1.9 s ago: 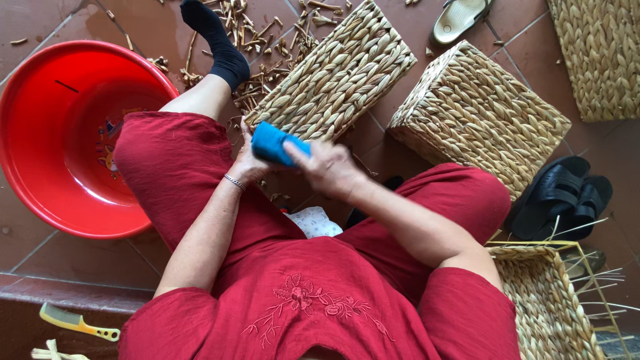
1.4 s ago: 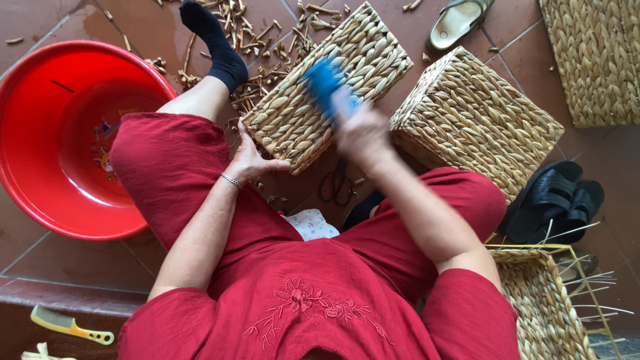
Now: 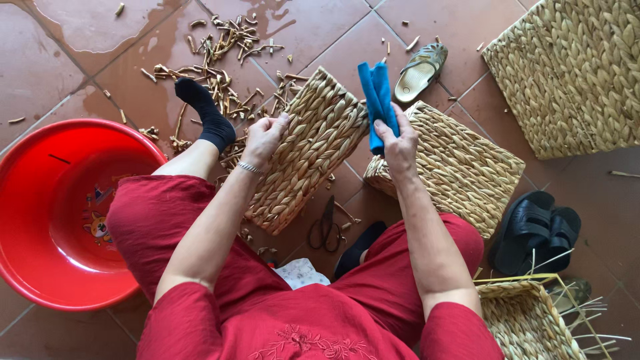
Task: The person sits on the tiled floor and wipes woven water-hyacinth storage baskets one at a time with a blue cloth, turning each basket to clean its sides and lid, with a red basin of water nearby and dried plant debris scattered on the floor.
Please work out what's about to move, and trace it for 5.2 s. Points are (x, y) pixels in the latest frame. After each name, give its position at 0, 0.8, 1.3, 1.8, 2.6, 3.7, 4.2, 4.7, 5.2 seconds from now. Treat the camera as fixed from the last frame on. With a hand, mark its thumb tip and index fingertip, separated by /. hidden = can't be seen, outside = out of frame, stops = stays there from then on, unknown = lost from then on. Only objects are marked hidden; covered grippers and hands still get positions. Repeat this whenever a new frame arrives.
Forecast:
blue cloth: (379, 103) (312, 159) (328, 134) (290, 150) (340, 101) (324, 119) (274, 179) (266, 185) (337, 112)
woven rectangular basket: (303, 148) (313, 126) (318, 148) (309, 146) (307, 151) (307, 150) (312, 141) (315, 138) (303, 150)
left hand: (285, 113)/(285, 125) (263, 139)/(274, 143) (276, 141)/(275, 153) (258, 134)/(263, 157) (268, 137)/(272, 150) (263, 136)/(258, 151) (260, 132)/(255, 149) stops
right hand: (377, 121)/(386, 100) (333, 191)/(332, 158) (355, 160)/(346, 132) (323, 177)/(307, 154) (347, 132)/(356, 102) (346, 150)/(343, 122) (307, 202)/(290, 180) (298, 212)/(284, 186) (343, 147)/(347, 116)

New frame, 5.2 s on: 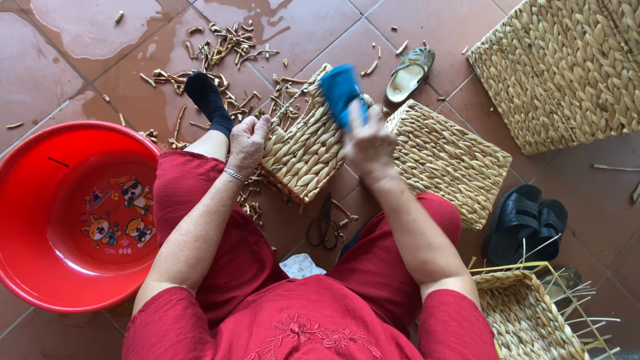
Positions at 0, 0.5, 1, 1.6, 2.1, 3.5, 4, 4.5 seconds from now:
blue cloth: (344, 95) (338, 98) (289, 161) (277, 180) (389, 93) (343, 124) (263, 147) (272, 145)
woven rectangular basket: (310, 136) (315, 134) (317, 128) (316, 126) (311, 129) (277, 150) stops
left hand: (267, 117)/(265, 134) (274, 122)/(276, 139) (268, 122)/(275, 137) (265, 117)/(273, 129) (259, 130)/(272, 144) (217, 164)/(231, 157) (218, 170)/(238, 159) (216, 164)/(214, 157)
right hand: (349, 128)/(354, 98) (354, 126)/(355, 101) (320, 184)/(305, 161) (310, 201)/(292, 179) (387, 110)/(397, 98) (341, 144)/(349, 126) (290, 174)/(276, 155) (293, 177)/(286, 155)

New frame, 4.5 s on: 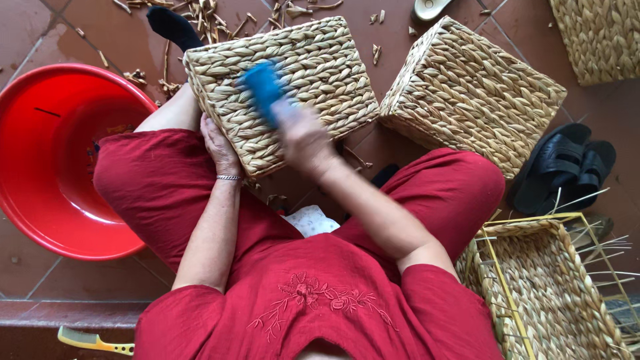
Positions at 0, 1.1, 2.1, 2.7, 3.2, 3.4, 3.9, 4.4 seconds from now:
blue cloth: (266, 91) (417, 48) (352, 33) (328, 53) (249, 148) (322, 63) (248, 147) (403, 32)
woven rectangular basket: (282, 92) (304, 62) (296, 89) (303, 86) (306, 82) (303, 86) (305, 78) (303, 84)
left hand: (205, 115)/(203, 105) (274, 144)/(220, 89) (280, 163)/(224, 129) (280, 162)/(228, 130) (283, 158)/(271, 131) (282, 164)/(230, 135) (286, 166)/(271, 133) (266, 144)/(250, 125)
right hand: (294, 129)/(283, 104) (415, 50)/(428, 40) (367, 66)/(362, 33) (356, 87)/(355, 66) (285, 168)/(262, 149) (352, 94)/(338, 67) (284, 167)/(262, 148) (401, 39)/(405, 22)

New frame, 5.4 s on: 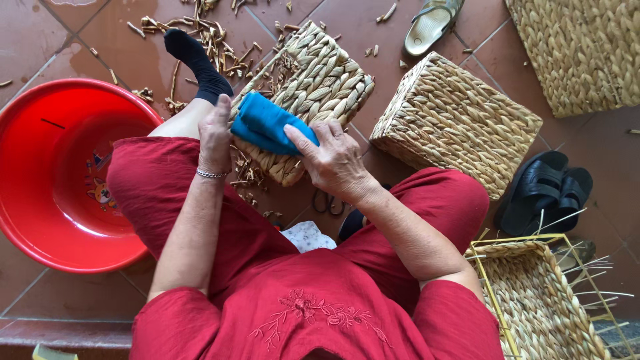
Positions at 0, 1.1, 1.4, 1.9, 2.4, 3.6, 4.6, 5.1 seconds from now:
blue cloth: (271, 125) (288, 77) (258, 116) (243, 160) (313, 65) (354, 54) (541, 158) (529, 185)
woven rectangular basket: (302, 100) (295, 107) (298, 102) (299, 101) (293, 112) (302, 89) (342, 25) (342, 25)
woven rectangular basket: (458, 122) (458, 122) (458, 122) (458, 122) (458, 122) (458, 122) (458, 122) (460, 138)
left hand: (215, 95)/(232, 111) (223, 105)/(234, 116) (223, 106)/(234, 118) (226, 101)/(237, 112) (224, 100)/(239, 110) (237, 64)/(239, 92) unknown
right hand: (303, 151)/(287, 127) (316, 122)/(303, 93) (298, 147)/(280, 128) (277, 189)/(259, 166) (336, 109)/(326, 78) (385, 94)/(373, 65) (542, 164)/(544, 160) (533, 193)/(532, 189)

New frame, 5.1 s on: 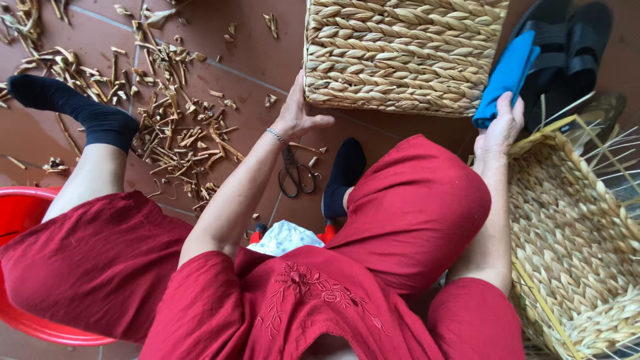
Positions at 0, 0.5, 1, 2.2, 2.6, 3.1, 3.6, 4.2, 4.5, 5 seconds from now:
blue cloth: (507, 76) (416, 28) (233, 99) (317, 49) (205, 181) (174, 217) (280, 69) (266, 61) (315, 28) (327, 77)
woven rectangular basket: (400, 52) (296, 121) (267, 108) (259, 107) (269, 107) (253, 115) (232, 116) (249, 103) (274, 98) (271, 99)
left hand: (333, 123)/(306, 57) (218, 169)/(190, 142) (181, 172)/(187, 153) (175, 162)/(180, 141) (171, 164)/(175, 141) (163, 178)/(166, 153) (170, 162)/(187, 144) (184, 152)/(201, 140) (198, 141)/(217, 129) (212, 140)/(221, 117)
right hand: (513, 88)/(513, 79) (418, 19)/outside (267, 143)/(248, 119) (323, 93)/(322, 60) (253, 187)/(230, 177) (214, 231)/(195, 217) (296, 115)/(293, 82) (305, 101)/(288, 74) (338, 65)/(341, 27) (336, 95)/(330, 57)

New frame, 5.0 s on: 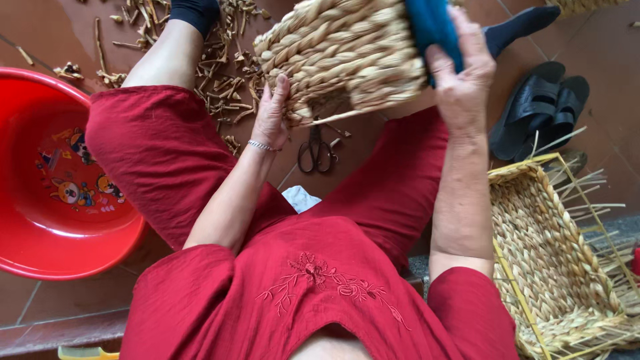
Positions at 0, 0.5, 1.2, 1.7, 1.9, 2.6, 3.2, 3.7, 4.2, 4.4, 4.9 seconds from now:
blue cloth: (433, 32) (508, 65) (436, 114) (391, 182) (431, 115) (394, 124) (393, 147) (464, 58) (475, 10) outside (397, 72)
woven rectangular basket: (345, 55) (381, 89) (381, 122) (407, 118) (407, 120) (396, 102) (404, 88) (401, 87) (393, 72) (395, 75) (373, 94)
left hand: (279, 75)/(282, 64) (339, 145)/(287, 87) (344, 190)/(319, 112) (371, 205)/(370, 119) (379, 195)/(380, 116) (348, 167)/(346, 89) (369, 160)/(363, 84) (372, 149)/(366, 76) (393, 132)/(391, 62) (387, 134)/(390, 77) (318, 138)/(317, 82)
right hand: (432, 52)/(447, 13) (487, 82)/(511, 58) (426, 155)/(450, 144) (396, 209)/(409, 193) (429, 156)/(451, 136) (412, 159)/(418, 137) (395, 179)/(409, 158) (441, 109)/(470, 82) (467, 76)/(484, 45) (485, 54)/(512, 12) (404, 119)/(415, 86)

